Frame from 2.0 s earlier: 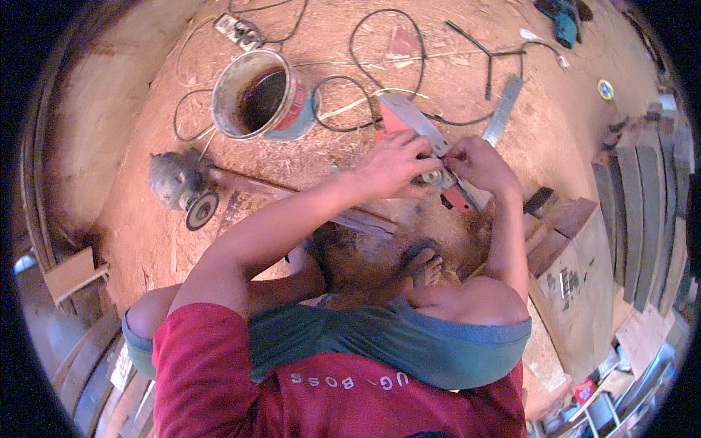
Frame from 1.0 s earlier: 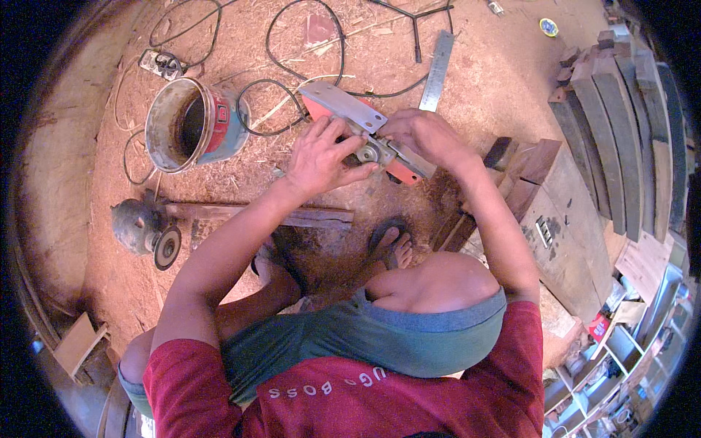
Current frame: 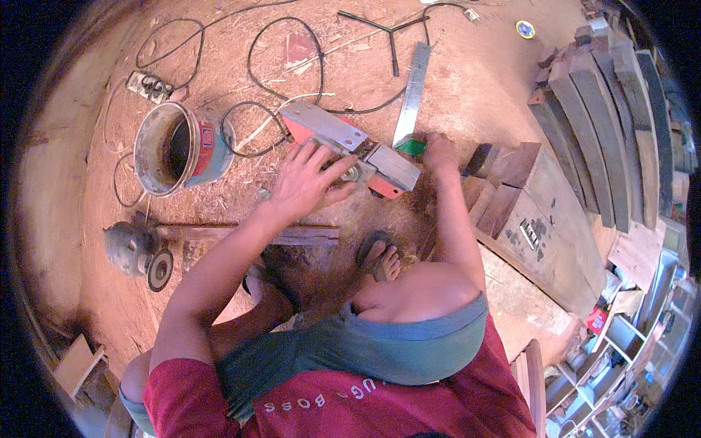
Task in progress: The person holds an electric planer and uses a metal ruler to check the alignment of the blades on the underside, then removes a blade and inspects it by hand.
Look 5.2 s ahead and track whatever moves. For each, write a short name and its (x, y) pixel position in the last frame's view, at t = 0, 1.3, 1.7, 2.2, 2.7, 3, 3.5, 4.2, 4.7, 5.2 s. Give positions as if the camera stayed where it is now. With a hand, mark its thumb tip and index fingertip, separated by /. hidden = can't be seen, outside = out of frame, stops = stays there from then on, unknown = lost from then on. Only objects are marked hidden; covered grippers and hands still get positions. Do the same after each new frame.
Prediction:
metal square ruler with green handle: (411, 106) (400, 131) (384, 131) (380, 131) stops
right hand: (425, 144)/(424, 140) (455, 108)/(449, 109) (448, 112)/(443, 113) (447, 114)/(441, 116) unknown

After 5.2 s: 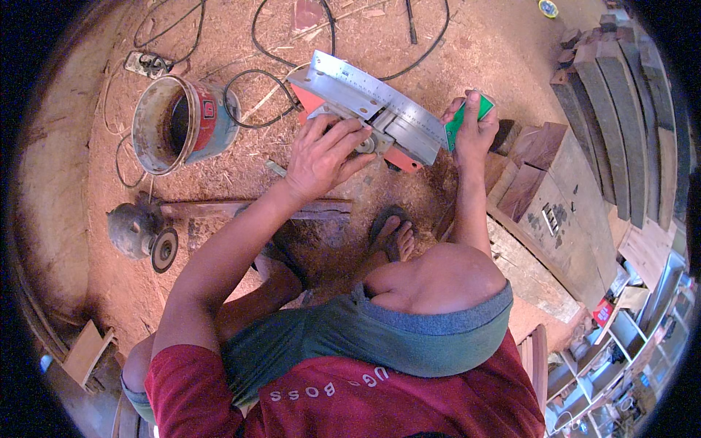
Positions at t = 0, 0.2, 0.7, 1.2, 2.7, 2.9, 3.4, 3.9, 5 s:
metal square ruler with green handle: (396, 100) (397, 100) (395, 101) (395, 101) (396, 100) (396, 99) (396, 100) (396, 103) (383, 110)
right hand: (473, 93)/(467, 94) (474, 93)/(466, 94) (472, 93)/(465, 95) (472, 93)/(464, 95) (472, 89)/(464, 92) (472, 89)/(464, 91) (472, 90)/(463, 92) (488, 87)/(477, 89) (474, 95)/(464, 98)

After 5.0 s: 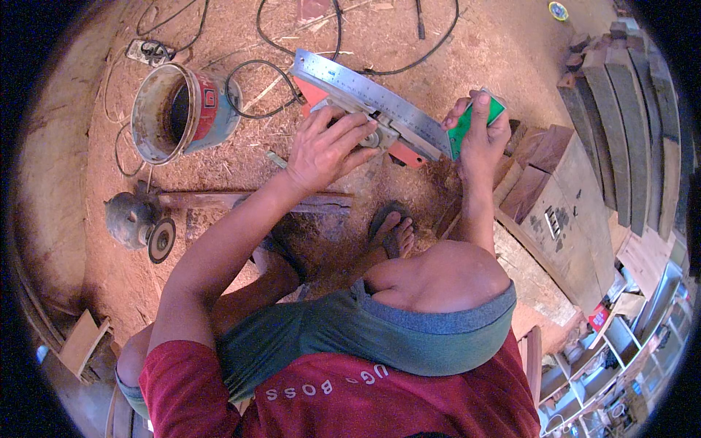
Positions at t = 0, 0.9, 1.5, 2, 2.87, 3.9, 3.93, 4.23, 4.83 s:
orange and silver electric planer: (366, 120) (363, 120) (363, 121) (366, 112) (365, 109) (359, 108) (359, 107) (373, 109) (363, 111)
metal square ruler with green handle: (389, 104) (388, 104) (387, 104) (421, 68) (423, 45) (423, 45) (423, 45) (434, 54) (449, 63)
left hand: (369, 152)/(371, 125) (370, 152)/(371, 126) (370, 152)/(370, 126) (368, 152)/(369, 127) (352, 158)/(385, 134) (353, 158)/(382, 135) (352, 158)/(381, 136) (368, 155)/(383, 127) (370, 154)/(369, 125)
right hand: (482, 94)/(472, 96) (481, 96)/(470, 98) (479, 97)/(469, 99) (509, 100)/(494, 95) (399, 106)/(397, 101) (389, 119)/(391, 113) (389, 118)/(392, 112) (450, 94)/(472, 94) (521, 90)/(512, 86)

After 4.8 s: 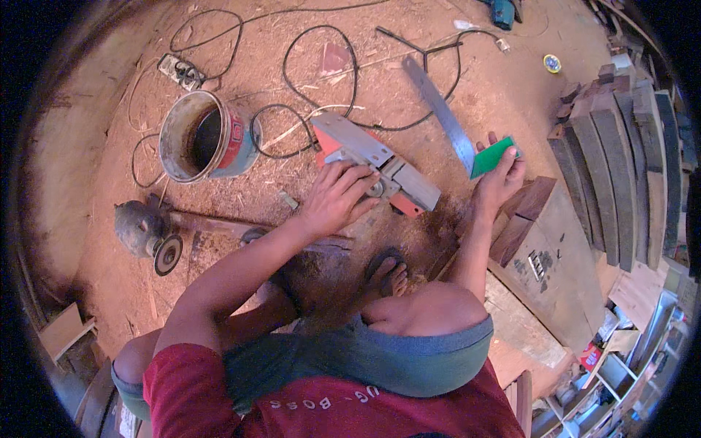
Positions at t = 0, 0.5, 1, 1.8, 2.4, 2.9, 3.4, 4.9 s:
metal square ruler with green handle: (448, 123) (403, 146) stops
right hand: (509, 145)/(502, 142) (478, 138)/(477, 142) (476, 141)/(475, 145) (474, 145)/(474, 149) stops

